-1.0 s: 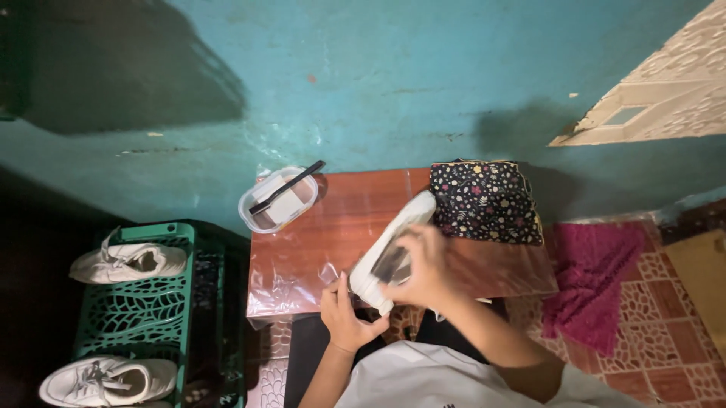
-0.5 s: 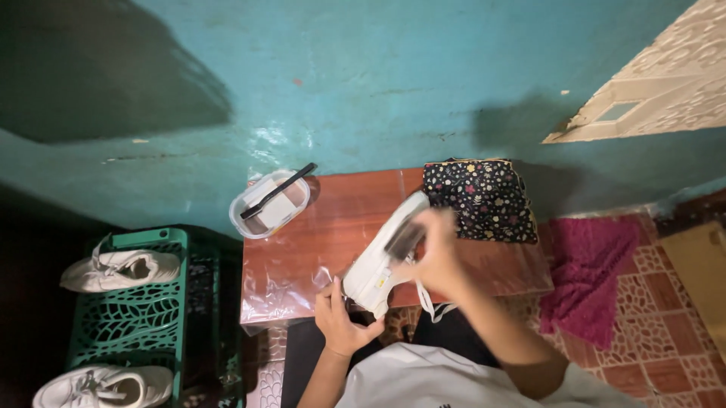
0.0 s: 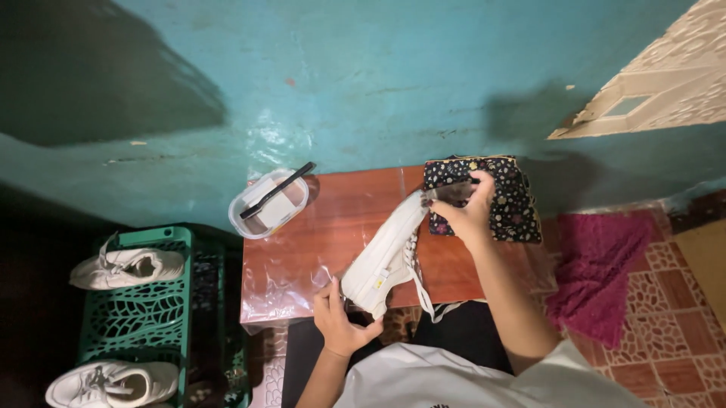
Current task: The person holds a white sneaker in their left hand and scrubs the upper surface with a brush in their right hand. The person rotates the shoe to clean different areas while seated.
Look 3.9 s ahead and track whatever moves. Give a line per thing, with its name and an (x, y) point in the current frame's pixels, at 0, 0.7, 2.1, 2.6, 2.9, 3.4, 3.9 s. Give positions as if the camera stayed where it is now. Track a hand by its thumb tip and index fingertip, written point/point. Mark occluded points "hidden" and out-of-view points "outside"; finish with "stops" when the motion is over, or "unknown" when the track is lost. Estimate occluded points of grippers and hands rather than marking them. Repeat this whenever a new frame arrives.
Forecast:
dark rectangular shoe brush: (449, 195) (439, 210) (410, 229) (411, 226) (411, 226) (397, 243) (391, 265)
right hand: (434, 205)/(473, 172) (420, 221)/(454, 190) (398, 251)/(424, 206) (398, 249)/(426, 204) (399, 249)/(427, 204) (387, 265)/(403, 216) (382, 286)/(396, 240)

